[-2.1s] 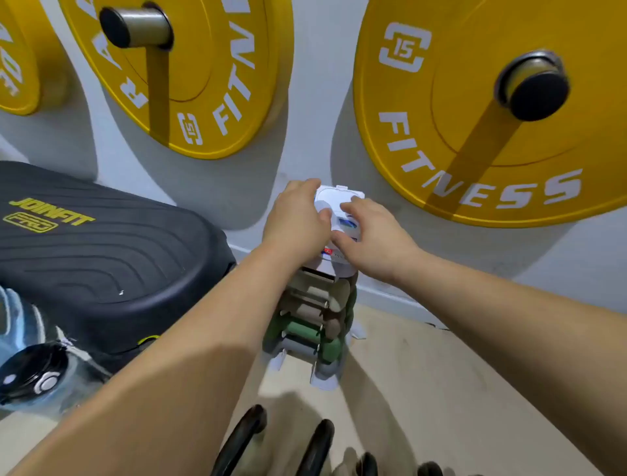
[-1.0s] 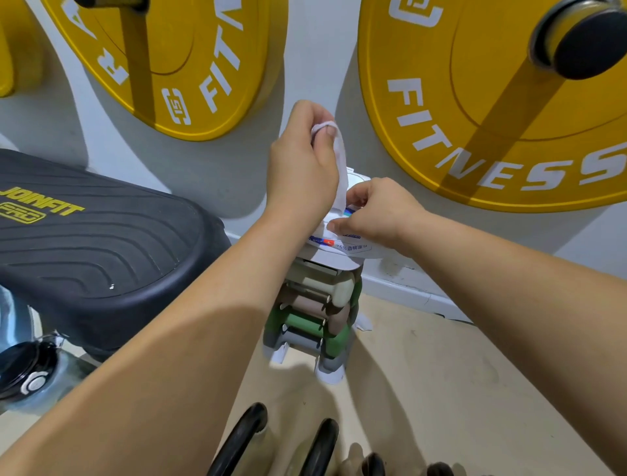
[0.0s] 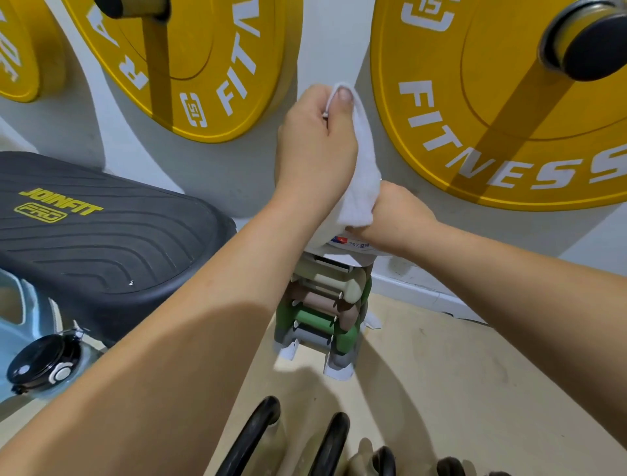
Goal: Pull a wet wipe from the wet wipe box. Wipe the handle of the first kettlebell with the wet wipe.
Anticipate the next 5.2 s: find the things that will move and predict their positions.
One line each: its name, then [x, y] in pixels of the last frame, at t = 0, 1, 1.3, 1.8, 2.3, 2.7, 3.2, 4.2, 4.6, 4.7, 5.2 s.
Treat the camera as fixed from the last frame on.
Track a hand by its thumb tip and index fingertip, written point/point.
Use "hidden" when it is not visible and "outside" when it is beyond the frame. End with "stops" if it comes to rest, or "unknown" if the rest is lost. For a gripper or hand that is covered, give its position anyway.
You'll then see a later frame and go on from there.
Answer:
white wet wipe: [360, 177] [445, 353] [419, 352] [341, 353] [198, 411] [241, 396] [245, 466] [256, 464] [257, 463] [259, 460] [246, 467]
left hand: [335, 91]/[338, 126] [443, 332]/[428, 352] [434, 274]/[480, 324] [332, 300]/[334, 306] [202, 381]/[209, 393] [247, 412]/[246, 443] [237, 462]/[258, 435] [251, 468]/[245, 449] [251, 446]/[237, 446] [259, 437]/[246, 433] [246, 463]/[230, 449]
right hand: [340, 217]/[351, 222] [449, 300]/[421, 286] [440, 293]/[409, 282] [409, 333]/[398, 334] [274, 406]/[284, 413] [262, 405]/[263, 421] [264, 410]/[258, 396] [255, 420]/[265, 410] [249, 420]/[268, 406] [251, 418]/[269, 406] [246, 420]/[259, 405]

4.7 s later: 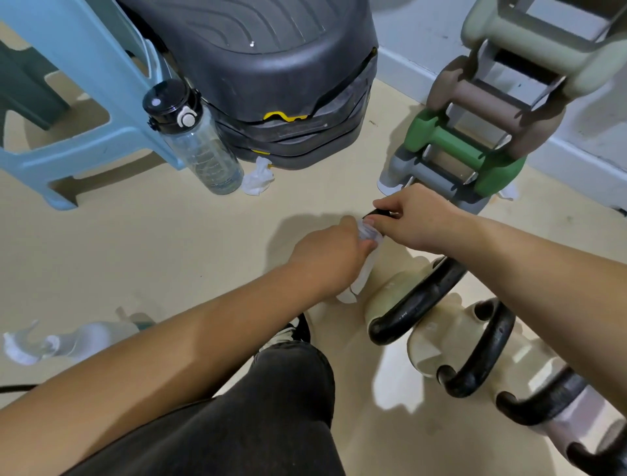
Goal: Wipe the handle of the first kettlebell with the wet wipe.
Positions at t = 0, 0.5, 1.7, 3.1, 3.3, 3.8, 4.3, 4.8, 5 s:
white wet wipe: [363, 259] [349, 260] [333, 269] [371, 243] [364, 244] [382, 225] [339, 239] [301, 208] [275, 227]
pale green kettlebell with black handle: [377, 216] [377, 216] [377, 216] [377, 216] [377, 216] [377, 216] [349, 262] [324, 249] [323, 248]
left hand: [371, 238]/[353, 234] [352, 256]/[334, 242] [334, 278]/[330, 243] [352, 262]/[353, 206] [349, 250]/[349, 198] [361, 251]/[371, 203] [335, 251]/[330, 216] [295, 222]/[295, 205] [283, 235]/[271, 226]
right hand: [368, 216]/[384, 218] [364, 215]/[374, 212] [362, 214]/[370, 210] [401, 212]/[391, 218] [397, 205]/[387, 219] [390, 181]/[387, 201] [365, 215]/[353, 196] [335, 196]/[333, 190] [333, 195]/[334, 192]

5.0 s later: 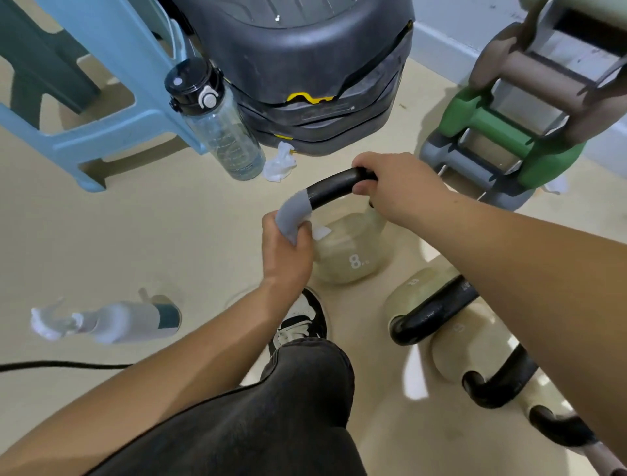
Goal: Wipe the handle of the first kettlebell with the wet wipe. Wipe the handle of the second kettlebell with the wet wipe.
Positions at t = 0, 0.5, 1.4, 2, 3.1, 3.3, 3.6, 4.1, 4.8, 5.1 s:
white wet wipe: [294, 215] [357, 189] [370, 188] [395, 210] [375, 235] [365, 239] [401, 229] [407, 218] [334, 220] [483, 167]
pale green kettlebell with black handle: [344, 238] [350, 239] [354, 241] [378, 255] [371, 265] stops
left hand: [302, 223]/[290, 214] [325, 194]/[338, 171] [339, 191]/[351, 167] [370, 220]/[367, 201] [352, 250]/[362, 205] [353, 254]/[351, 207] [415, 258]/[391, 182] [401, 212]/[385, 209] [329, 209]/[312, 217] [587, 110]/[488, 140]
right hand: [357, 182]/[358, 179] [370, 181]/[369, 184] [381, 183]/[366, 183] [401, 206]/[381, 188] [416, 193]/[424, 211] [395, 206]/[404, 216] [404, 196]/[402, 210] [404, 198]/[399, 207] [483, 212]/[467, 222] [520, 265]/[518, 279]

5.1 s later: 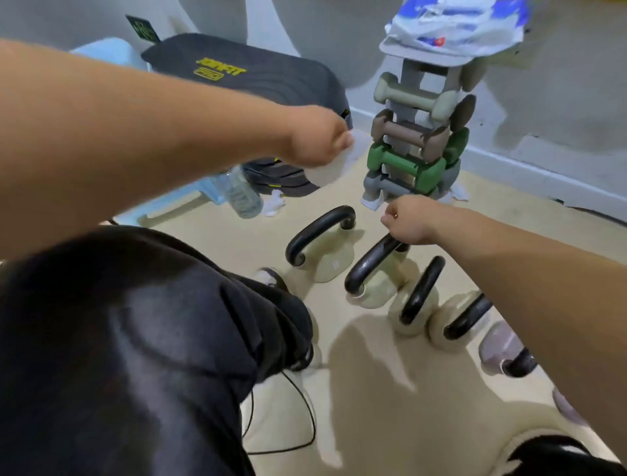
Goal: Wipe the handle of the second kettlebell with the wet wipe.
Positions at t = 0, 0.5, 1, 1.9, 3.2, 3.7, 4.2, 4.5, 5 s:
white wet wipe: [333, 165] [363, 237] [378, 227] [367, 258] [378, 257] [381, 231] [395, 236] stops
left hand: [354, 141]/[334, 156] [360, 246]/[354, 255] [397, 259]/[392, 235] [372, 274]/[364, 264] [381, 283]/[367, 257] [394, 274]/[389, 249] [379, 255]/[377, 243] [406, 234]/[408, 237] [394, 240]/[401, 230]
right hand: [388, 218]/[395, 229] [386, 240]/[399, 243] [397, 235]/[398, 229] [402, 234]/[397, 225] [387, 244]/[394, 225] [416, 232]/[399, 224] [435, 229]/[424, 231] [440, 231]/[433, 231] [433, 239]/[424, 238]

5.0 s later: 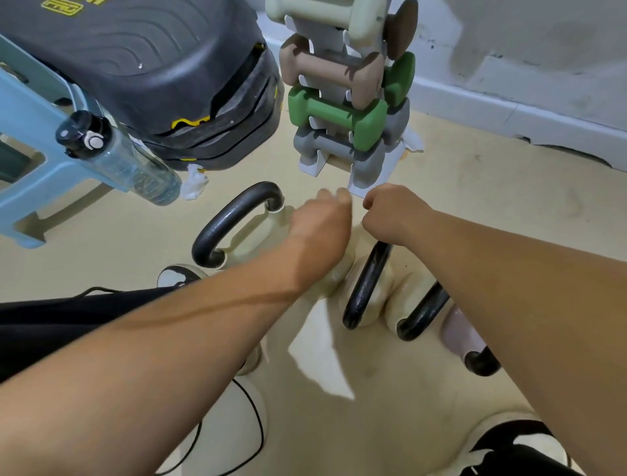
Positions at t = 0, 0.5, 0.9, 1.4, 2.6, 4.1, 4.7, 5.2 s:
white wet wipe: [332, 214] [334, 211] [289, 263] [308, 236] [329, 240] [315, 212] [308, 218] [307, 273]
left hand: [328, 222]/[337, 206] [323, 238]/[350, 208] [276, 254]/[275, 276] [297, 184]/[321, 198] [284, 237]/[293, 233] [245, 268]/[261, 259] [254, 280]/[269, 266] [248, 273]/[259, 263]
right hand: [377, 215]/[368, 213] [373, 214]/[366, 208] [328, 233]/[324, 238] [301, 194]/[286, 210] [335, 202]/[328, 202] [283, 257]/[308, 260] [275, 258]/[299, 268] [363, 227]/[358, 231]

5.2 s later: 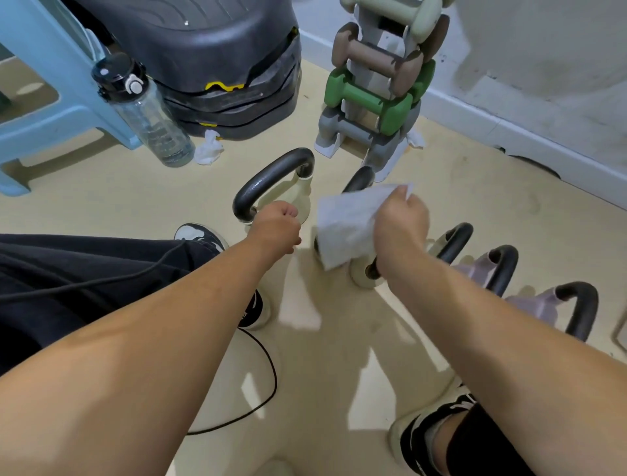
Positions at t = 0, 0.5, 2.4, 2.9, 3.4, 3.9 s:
white wet wipe: [351, 224] [360, 222] hidden hidden [315, 192] [312, 188]
pale green kettlebell with black handle: [348, 201] [348, 201] [348, 201] [329, 201] [327, 205] [339, 186]
left hand: [289, 225]/[298, 217] [288, 216]/[298, 207] [330, 220]/[324, 223] [322, 222]/[310, 226] [320, 224]/[306, 225] [281, 202]/[292, 210]
right hand: [410, 183]/[397, 192] [378, 199]/[371, 210] unknown

